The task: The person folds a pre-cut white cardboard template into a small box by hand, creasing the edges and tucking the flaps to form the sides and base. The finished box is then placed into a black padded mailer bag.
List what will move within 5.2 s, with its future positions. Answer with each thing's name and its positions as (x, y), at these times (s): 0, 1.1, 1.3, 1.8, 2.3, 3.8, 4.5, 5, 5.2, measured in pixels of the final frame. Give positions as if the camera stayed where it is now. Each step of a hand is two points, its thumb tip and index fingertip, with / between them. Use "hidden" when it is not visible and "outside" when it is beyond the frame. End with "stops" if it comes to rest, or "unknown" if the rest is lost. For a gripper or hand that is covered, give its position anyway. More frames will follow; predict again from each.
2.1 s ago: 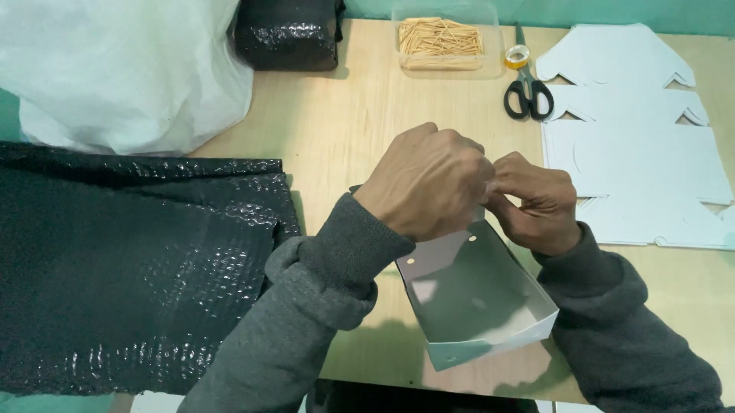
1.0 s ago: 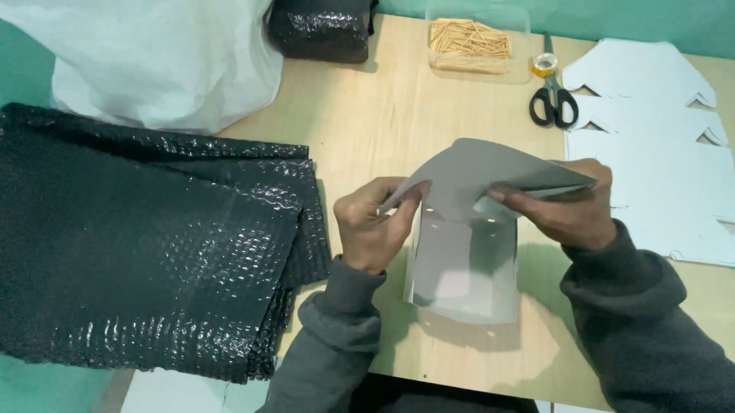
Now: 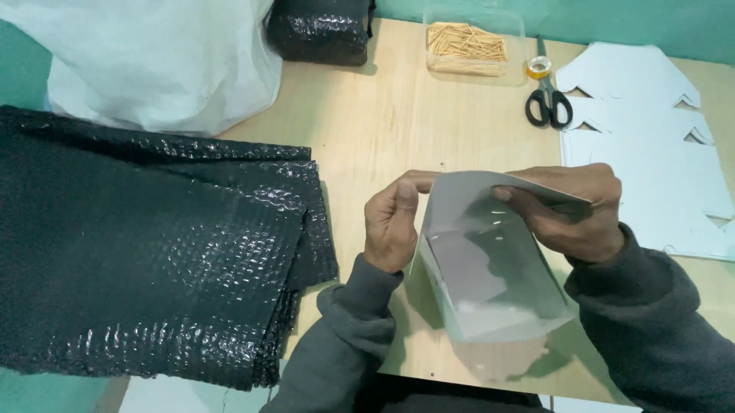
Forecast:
white cardboard box: (488, 250) (483, 243) (498, 241) (506, 235) (510, 239) (507, 234) (514, 248) (502, 243) (496, 249)
left hand: (407, 185)/(444, 188) (437, 206)/(432, 205) (476, 235)/(452, 178) (495, 196)/(504, 175) (511, 202)/(520, 196) (464, 193)/(489, 172) (514, 211)/(507, 204) (470, 212)/(496, 184) (497, 255)/(489, 214)
right hand: (497, 197)/(500, 183) (461, 180)/(461, 167) (556, 184)/(527, 162) (542, 199)/(531, 183) (537, 204)/(530, 193) (576, 185)/(578, 169) (533, 214)/(538, 192) (546, 221)/(553, 195) (533, 235)/(534, 214)

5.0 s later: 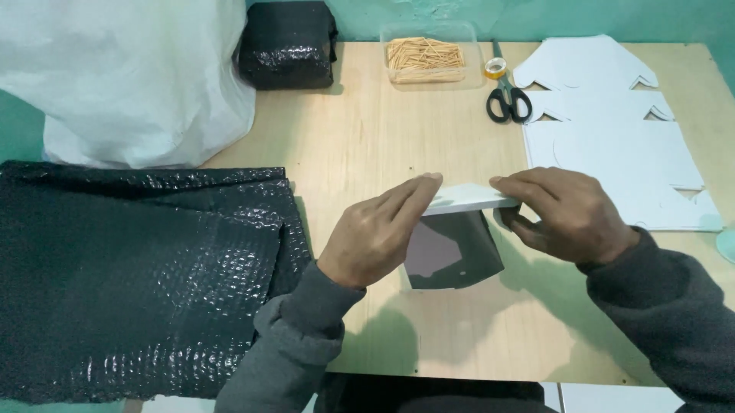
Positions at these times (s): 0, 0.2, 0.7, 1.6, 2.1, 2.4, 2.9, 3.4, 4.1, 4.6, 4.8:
white cardboard box: (455, 235) (451, 241) (443, 252) (439, 223) (437, 242) (435, 249) (428, 294) (405, 249) (304, 90) (290, 104) (296, 103)
stack of black padded mailers: (136, 279) (136, 279) (136, 279) (136, 279) (136, 279) (136, 279) (136, 279) (136, 279) (136, 279) (110, 250) (90, 233)
left hand: (420, 209)/(433, 181) (444, 246)/(434, 209) (455, 314)/(382, 196) (424, 287)/(368, 216) (399, 193)/(385, 221) (402, 254)/(351, 210) (370, 273)/(315, 255) (385, 285)/(347, 251) (270, 133)/(265, 120) (272, 150)/(238, 146) (256, 164)/(209, 130)
right hand: (499, 211)/(497, 184) (489, 225)/(484, 205) (473, 283)/(487, 194) (485, 156)/(472, 165) (483, 156)/(465, 174) (568, 198)/(491, 177) (467, 314)/(469, 253) (441, 273)/(444, 223) (325, 125)/(339, 92) (310, 107)/(325, 77) (325, 114)/(327, 102)

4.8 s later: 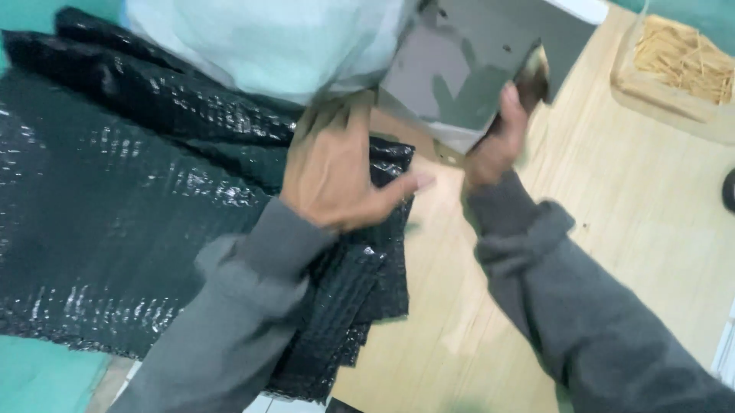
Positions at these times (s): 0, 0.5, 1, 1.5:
stack of black padded mailers: (178, 206) (187, 222) (189, 208) (209, 267)
left hand: (424, 172)/(369, 81) (232, 345)/(157, 330) (226, 280)/(153, 278) (422, 374)/(330, 290)
right hand: (508, 98)/(516, 78) (384, 178)/(415, 123) (403, 173)/(424, 136) (494, 173)/(619, 102)

